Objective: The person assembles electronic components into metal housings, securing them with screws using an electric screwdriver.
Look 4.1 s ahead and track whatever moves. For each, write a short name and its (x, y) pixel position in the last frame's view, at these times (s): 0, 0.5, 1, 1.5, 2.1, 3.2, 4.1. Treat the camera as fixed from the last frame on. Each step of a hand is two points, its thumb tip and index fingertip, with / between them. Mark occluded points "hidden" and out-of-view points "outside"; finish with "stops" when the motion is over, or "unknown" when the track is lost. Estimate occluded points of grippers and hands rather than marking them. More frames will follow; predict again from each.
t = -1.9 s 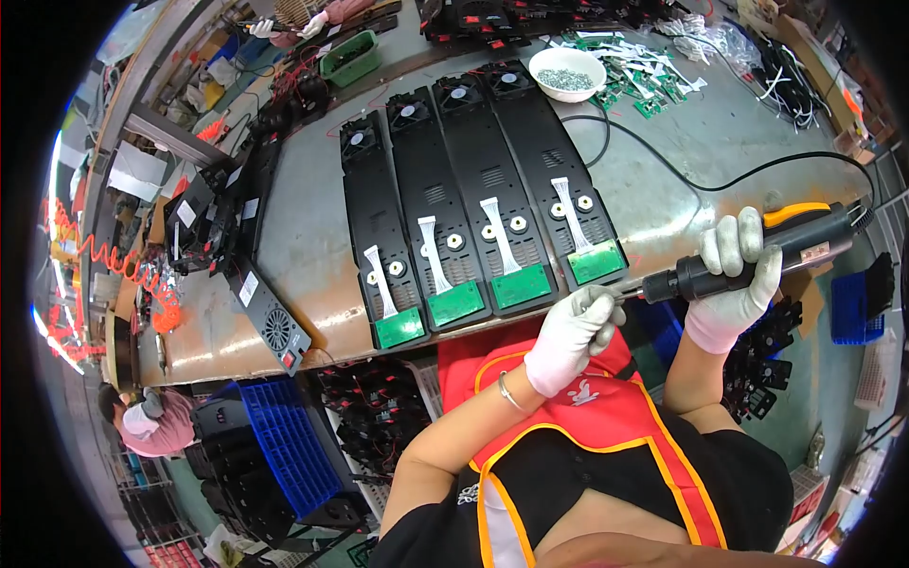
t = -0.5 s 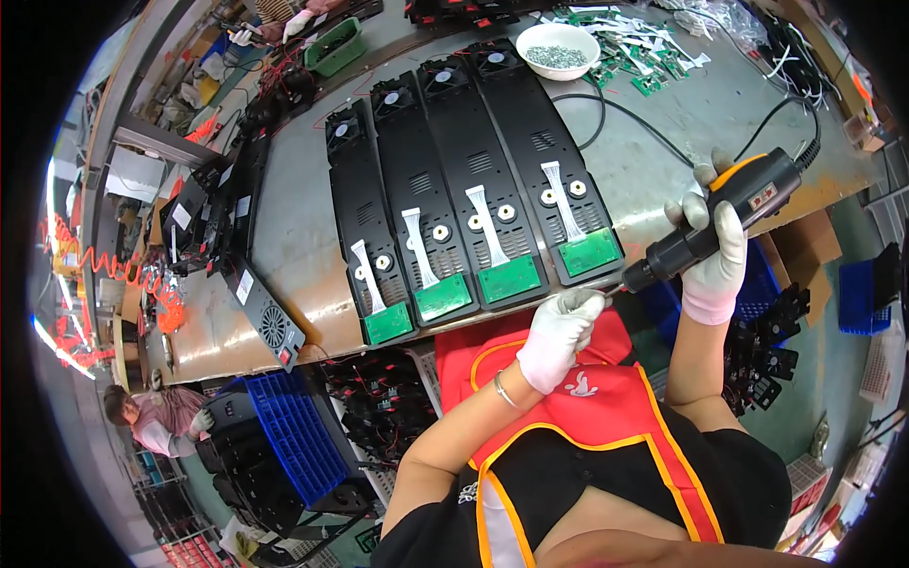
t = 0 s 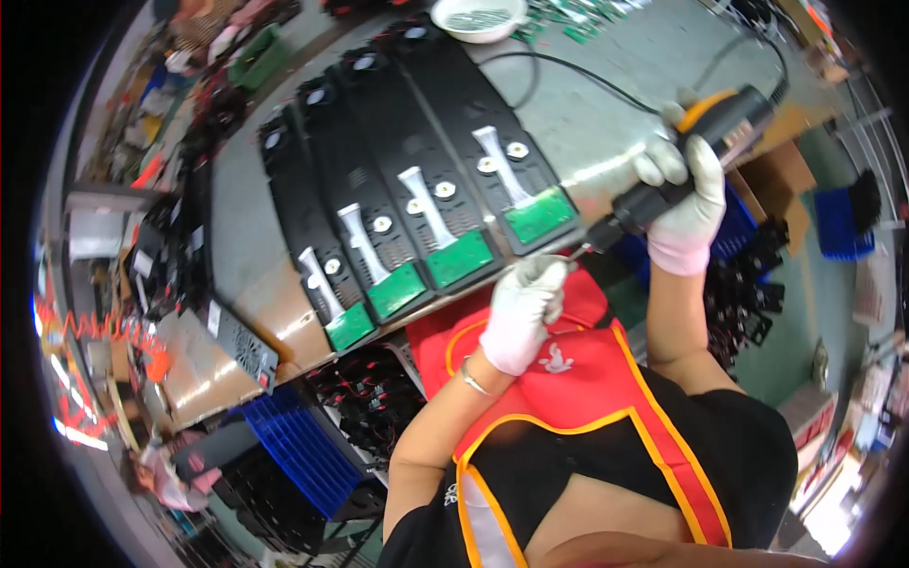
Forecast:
black and orange electric screwdriver: (685, 165) (691, 173) (689, 175) (723, 160) (730, 154) (667, 106) (623, 97)
left hand: (560, 264)/(570, 268) (562, 266)/(571, 270) (564, 263)/(572, 270) (488, 235)/(512, 226) (542, 219)/(522, 204) (545, 233)/(521, 204) (546, 234)/(522, 207)
right hand: (701, 152)/(688, 100) (703, 152)/(691, 103) (705, 151)/(694, 107) (747, 139)/(737, 106) (744, 136)/(742, 97) (632, 97)/(657, 51) (579, 103)/(587, 59)

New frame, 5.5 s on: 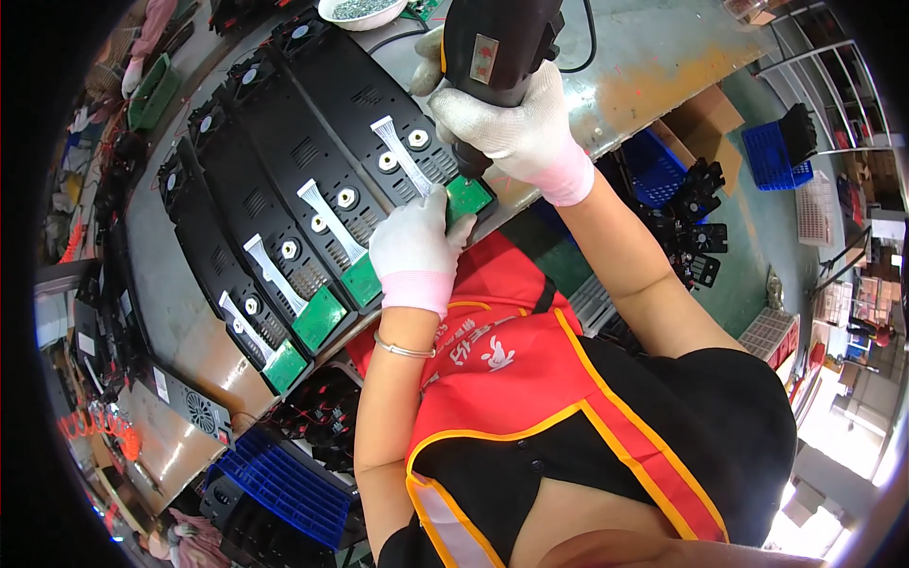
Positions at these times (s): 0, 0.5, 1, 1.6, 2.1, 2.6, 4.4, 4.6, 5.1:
black and orange electric screwdriver: (493, 68) (469, 65) (460, 66) (622, 68) (658, 162) (638, 167) (603, 86) (548, 68) (496, 64)
left hand: (466, 220)/(438, 195) (465, 217)/(436, 194) (465, 214)/(437, 206) (466, 220)/(439, 198) (487, 259)/(506, 278) (481, 271)/(499, 251) (419, 239)/(440, 279) (429, 234)/(438, 276) (441, 237)/(440, 264)
right hand: (434, 103)/(420, 52) (419, 112)/(402, 66) (411, 117)/(397, 75) outside (672, 138)/(649, 78) (642, 154)/(617, 101) (629, 83)/(596, 10) (537, 53)/(507, 2) (471, 78)/(448, 21)

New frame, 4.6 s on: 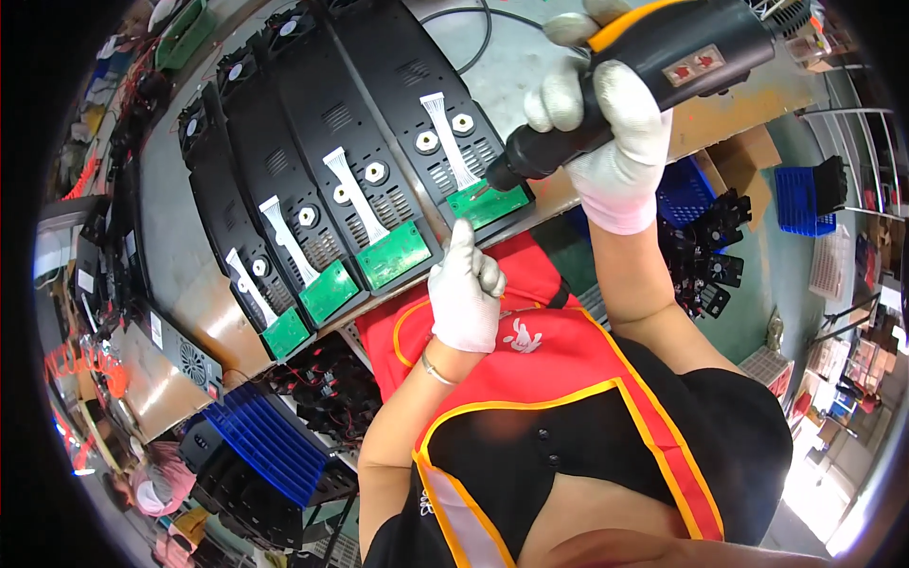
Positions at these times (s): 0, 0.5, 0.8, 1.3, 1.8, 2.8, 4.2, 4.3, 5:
black and orange electric screwdriver: (629, 88) (578, 72) (582, 71) (562, 71) (544, 71) (477, 94) (705, 200) (705, 203) (662, 211)
left hand: (458, 223)/(460, 267) (470, 228)/(463, 255) (455, 227)/(461, 260) (469, 220)/(471, 251) (470, 221)/(472, 248) (474, 225)/(480, 249) (478, 280)/(494, 286) (475, 280)/(491, 287) (468, 277)/(478, 263)
right hand: (625, 71)/(597, 4) (548, 81)/(532, 10) (550, 77)/(538, 4) (503, 100)/(497, 23) (486, 121)/(476, 58) (397, 156)/(377, 99) (714, 182)/(713, 111) (717, 191)/(716, 116) (666, 200)/(653, 110)

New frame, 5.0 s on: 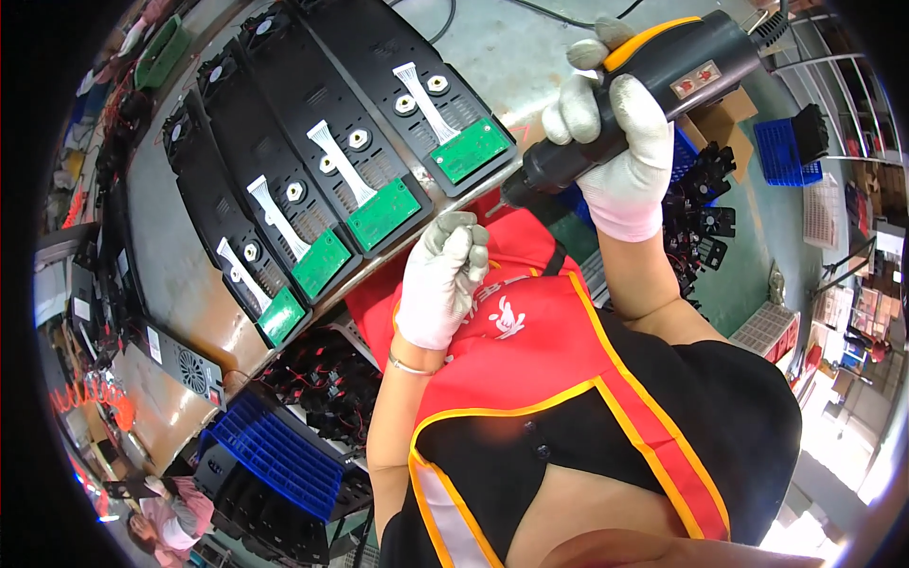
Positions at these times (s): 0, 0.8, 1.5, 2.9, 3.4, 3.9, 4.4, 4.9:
black and orange electric screwdriver: (633, 108) (599, 117) (584, 87) (571, 106) (617, 80) (621, 76) (629, 80) (502, 22)
left hand: (459, 229)/(467, 216) (471, 207)/(491, 214) (450, 208)/(461, 212) (444, 238)/(452, 234) (393, 250)/(417, 243) (378, 230)/(391, 267) (388, 210)/(396, 251) (389, 210)/(398, 247)
right hand: (633, 92)/(604, 25) (614, 89)/(586, 30) (593, 47)/(559, 1) (581, 92)/(546, 17) (642, 57)/outside (641, 64)/outside (650, 69)/(622, 3) (457, 61)/outside

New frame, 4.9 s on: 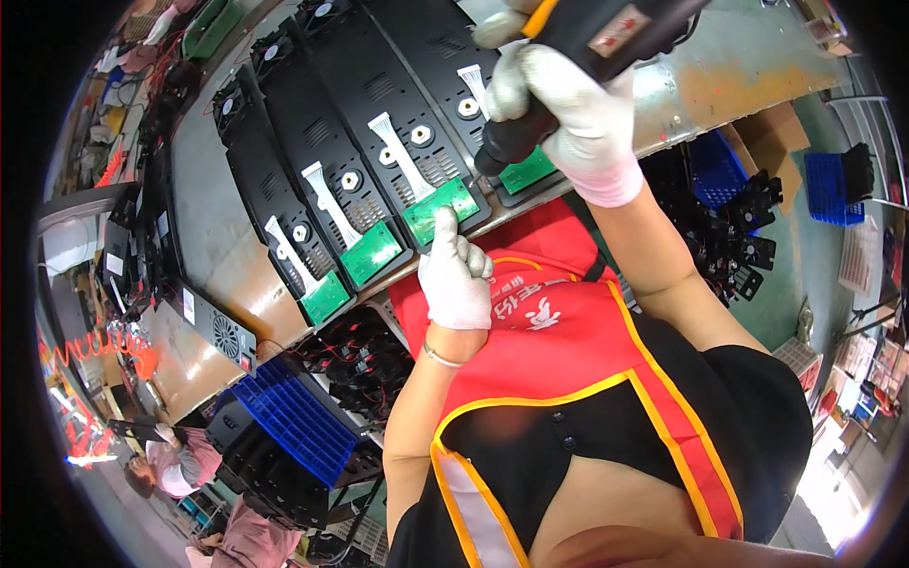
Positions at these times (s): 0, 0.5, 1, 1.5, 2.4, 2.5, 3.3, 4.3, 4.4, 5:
black and orange electric screwdriver: (575, 60) (500, 58) (465, 74) (468, 81) (603, 121) (608, 122) (577, 147) (599, 131) (599, 127) (591, 135)
right hand: (526, 93)/(529, 13) (442, 78)/(438, 19) (398, 116)/(386, 58) (413, 126)/(389, 86) (609, 105)/(575, 31) (612, 103)/(574, 30) (583, 124)/(545, 47) (606, 101)/(569, 26) (603, 98)/(569, 28) (602, 99)/(562, 27)

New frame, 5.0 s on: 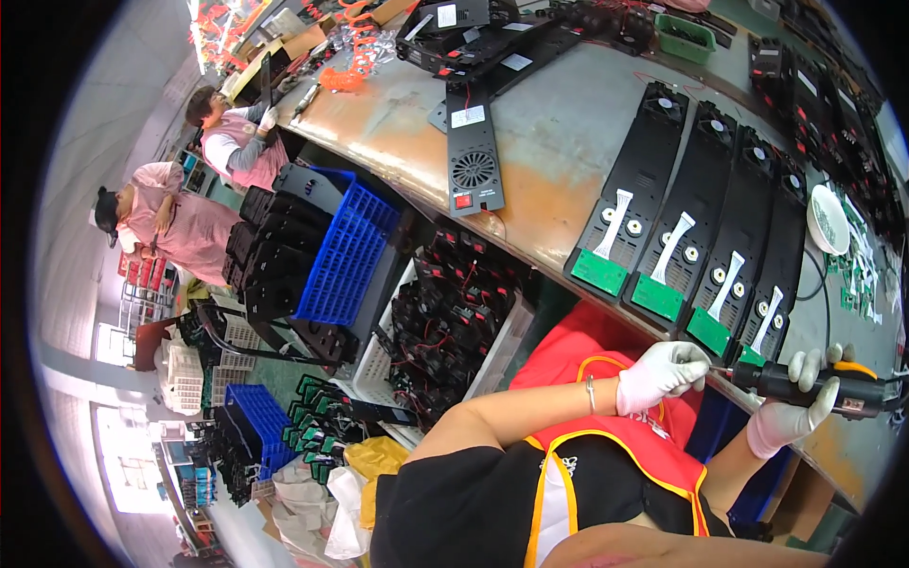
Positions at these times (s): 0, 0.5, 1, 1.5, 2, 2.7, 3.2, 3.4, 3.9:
black and orange electric screwdriver: (814, 389) (813, 399) (827, 400) (832, 406) (835, 412) (823, 393) (814, 355) (809, 339) (807, 327)
left hand: (705, 365)/(703, 372) (704, 379)/(703, 384) (643, 338)/(653, 349) (672, 327)/(652, 349) (672, 325)/(652, 353) (677, 344)/(662, 364) stops
right hand: (833, 381)/(845, 344) (831, 395)/(845, 357) (849, 405)/(868, 363) (847, 410)/(866, 373) (848, 414)/(868, 377) (828, 390)/(850, 351) (806, 346)/(825, 306) (794, 332)/(813, 296) (765, 330)/(793, 309)

